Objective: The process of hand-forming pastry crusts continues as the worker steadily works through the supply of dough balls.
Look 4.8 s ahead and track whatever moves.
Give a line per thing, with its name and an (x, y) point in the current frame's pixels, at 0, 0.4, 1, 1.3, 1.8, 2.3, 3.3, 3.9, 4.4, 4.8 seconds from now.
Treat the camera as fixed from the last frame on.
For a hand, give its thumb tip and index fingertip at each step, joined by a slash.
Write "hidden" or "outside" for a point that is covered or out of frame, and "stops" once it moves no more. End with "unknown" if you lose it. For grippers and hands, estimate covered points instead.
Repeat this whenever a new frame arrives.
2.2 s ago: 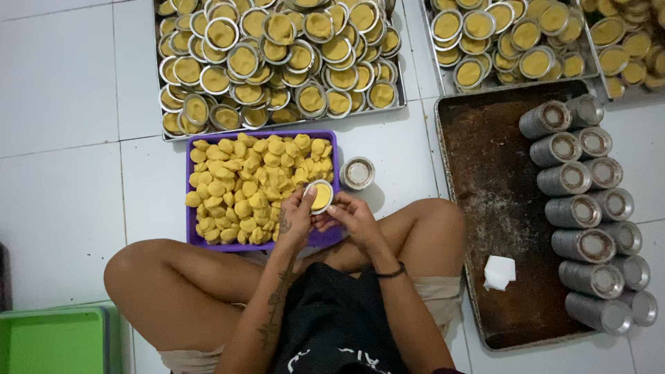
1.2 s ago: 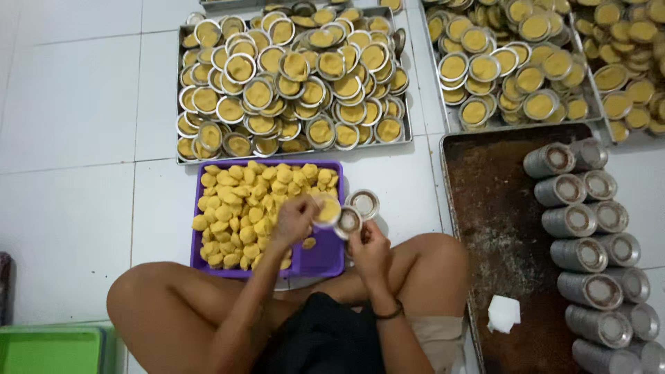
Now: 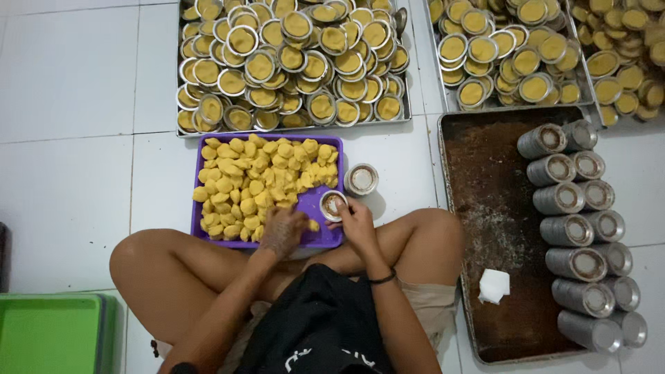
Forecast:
round metal tart mold: (334, 206) (330, 206) (325, 190) (283, 49) (288, 8) stops
round metal tart mold: hidden hidden hidden hidden (354, 217) (348, 206) (318, 211) (316, 209) (292, 207) (262, 83)
yellow dough ball: (320, 208) (328, 209) (322, 191) (277, 44) hidden hidden hidden hidden hidden hidden
yellow dough ball: (313, 225) (313, 225) (313, 225) (313, 225) (318, 230) (322, 235) (315, 213) (313, 210) (289, 205) (263, 71)
left hand: (304, 223)/(306, 220) (329, 211)/(324, 197) (313, 191)/(315, 192) (283, 79)/(278, 71) (314, 234)/(319, 221) (326, 232)/(325, 228) (314, 211)/(317, 209) (313, 209)/(316, 211) (289, 207)/(289, 207) (253, 69)/(244, 89)
right hand: (333, 201)/(327, 206) (329, 204)/(329, 210) (341, 201)/(343, 217) (355, 223)/(358, 211) (351, 211)/(353, 207) (352, 200)/(351, 191) (326, 217)/(318, 215) (320, 216)/(312, 212) (330, 207)/(333, 206) (316, 205)/(326, 213)

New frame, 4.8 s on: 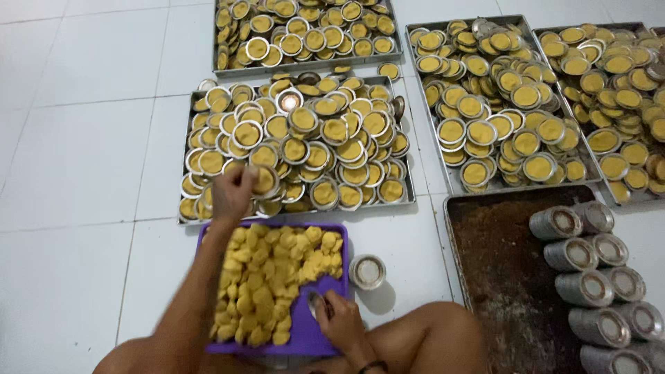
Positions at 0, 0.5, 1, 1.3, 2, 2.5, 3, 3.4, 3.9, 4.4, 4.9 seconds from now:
round metal tart mold: (290, 101) (290, 101) (290, 101) (290, 99) (290, 95) (294, 220) (307, 213) (307, 205) (298, 252) (287, 307) (287, 307)
round metal tart mold: (262, 181) (285, 85) hidden hidden hidden hidden hidden hidden hidden hidden hidden
dough-filled metal tart mold: hidden hidden hidden hidden hidden (329, 199) (329, 199) (336, 209) (340, 213) stops
yellow dough ball: hidden hidden hidden hidden (290, 94) (288, 213) (303, 213) (303, 205) (293, 247) (301, 318) (301, 318)
yellow dough ball: (262, 181) (286, 85) hidden hidden hidden hidden hidden hidden hidden hidden hidden
left hand: (254, 169)/(244, 188) (293, 95)/(284, 72) (286, 87)/(284, 80) (311, 101)/(299, 95) (294, 105)/(282, 101) (293, 215)/(293, 206) (306, 212)/(301, 210) (304, 201)/(302, 197) (297, 248)/(293, 233) (283, 183)/(262, 154) (283, 138)/(269, 114)

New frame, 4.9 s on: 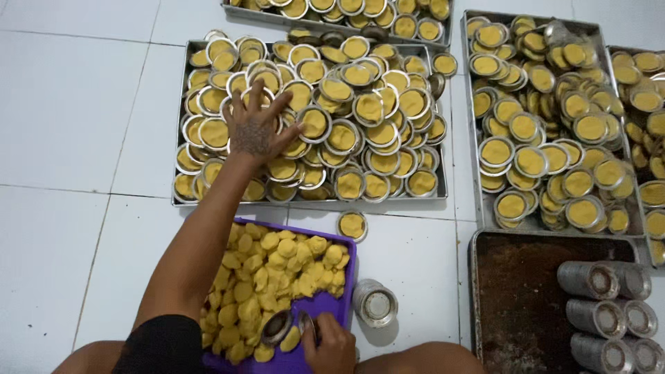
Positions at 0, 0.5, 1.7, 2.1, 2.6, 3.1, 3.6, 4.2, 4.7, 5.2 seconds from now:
round metal tart mold: (306, 328) (305, 326) (303, 324) (305, 326) (308, 323) (316, 320) (330, 331) (313, 343) (303, 310) hidden
yellow dough ball: (291, 339) (291, 339) (291, 339) (291, 339) (291, 339) (291, 339) (301, 336) (312, 333) (305, 305) hidden
left hand: (303, 128)/(290, 94) (263, 125)/(273, 59) (235, 77)/(236, 50) (272, 76)/(256, 52) (260, 66)/(250, 47) (278, 245)/(279, 242) (293, 329)/(296, 312) (318, 346)/(303, 324) (294, 293)/(295, 298) (290, 221)/(292, 220)
right hand: (309, 322)/(318, 334) (308, 322)/(315, 331) (306, 321)/(316, 331) (308, 323)/(316, 331) (314, 323)/(321, 336) (322, 316)/(327, 325) (327, 336)/(331, 319) (314, 334)/(310, 339) (322, 325)/(311, 325) (311, 331)/(306, 324)

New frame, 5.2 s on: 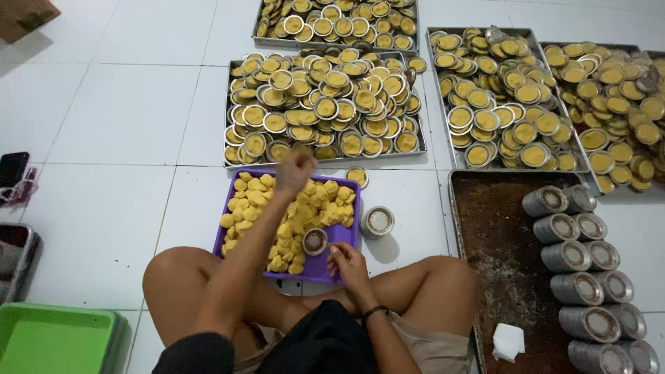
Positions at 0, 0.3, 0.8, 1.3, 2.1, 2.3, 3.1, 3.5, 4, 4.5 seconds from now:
round metal tart mold: (315, 241) (313, 248) (310, 260) (325, 261) (339, 244) (337, 243) (328, 250) (335, 255) (335, 261) (322, 250)
yellow dough ball: hidden hidden hidden hidden (325, 235) (334, 243) (328, 250) (334, 253) (335, 261) (323, 250)
left hand: (313, 161)/(314, 162) (317, 249)/(316, 237) (304, 225)/(307, 220) (326, 229)/(321, 203) (323, 239)/(322, 222) (336, 247)/(331, 233) (329, 240)/(327, 242) (336, 254)/(333, 247) (337, 263)/(337, 255) (324, 249)/(321, 248)
right hand: (333, 247)/(328, 248) (336, 248)/(338, 235) (317, 269)/(318, 250) (327, 267)/(331, 259) (342, 249)/(339, 241) (348, 240)/(342, 239) (331, 247)/(331, 251) (328, 251)/(339, 232) (329, 251)/(336, 244) (358, 236)/(354, 225)

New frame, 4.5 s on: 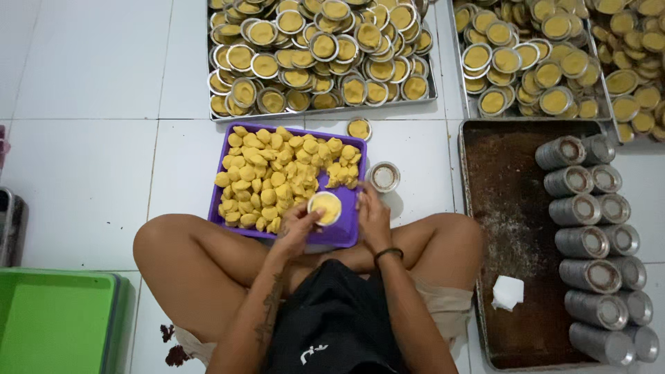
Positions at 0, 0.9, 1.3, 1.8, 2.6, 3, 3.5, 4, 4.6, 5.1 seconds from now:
round metal tart mold: (324, 209) (285, 40) (283, 21) stops
round metal tart mold: (384, 177) (384, 177) (384, 177) (386, 175) (352, 198) (332, 206) (334, 207) (335, 206) (339, 210) (338, 211)
yellow dough ball: (325, 209) (284, 39) (283, 21) stops
yellow dough ball: hidden hidden hidden (329, 198) (308, 186) (314, 193) (306, 193) (334, 205) (338, 210) (338, 213)
left hand: (326, 209)/(324, 207) (290, 61)/(288, 60) (338, 180)/(342, 158) (338, 203)/(324, 200) (311, 188)/(301, 178) (319, 199)/(308, 190) (305, 188)/(305, 191) (335, 209)/(333, 205) (340, 211)/(324, 197) (334, 203)/(334, 210)
right hand: (363, 195)/(358, 184) (342, 207)/(331, 200) (355, 198)/(351, 194) (375, 186)/(397, 171) (340, 214)/(364, 184) (324, 225)/(337, 179) (338, 187)/(341, 179) (356, 199)/(354, 185) (338, 207)/(337, 218) (342, 205)/(337, 214)

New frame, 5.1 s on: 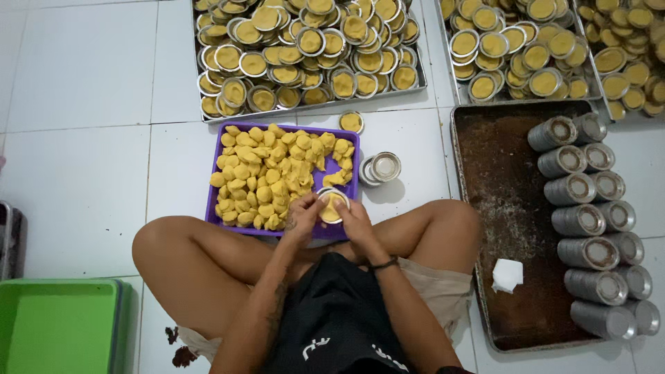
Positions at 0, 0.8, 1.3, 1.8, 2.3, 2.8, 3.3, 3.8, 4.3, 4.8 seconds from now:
round metal tart mold: (331, 206) (285, 106) (266, 20) stops
yellow dough ball: (331, 208) (285, 107) (266, 20) stops
yellow dough ball: hidden hidden (326, 139) (329, 173) (329, 199) (318, 186) (330, 189) (341, 202) (339, 204) (325, 194)
left hand: (328, 199)/(328, 205) (281, 111)/(284, 120) (326, 143)/(327, 137) (332, 174)/(328, 167) (336, 199)/(330, 186) (320, 189)/(315, 178) (328, 189)/(327, 185) (338, 206)/(330, 189) (332, 194)/(332, 200) (319, 188)/(324, 193)
right hand: (335, 200)/(331, 209) (329, 202)/(328, 208) (335, 197)/(332, 206) (340, 197)/(338, 200) (323, 209)/(329, 194) (343, 196)/(356, 173) (335, 191)/(329, 198) (341, 192)/(342, 205) (345, 193)/(342, 205) (334, 198)/(329, 207)

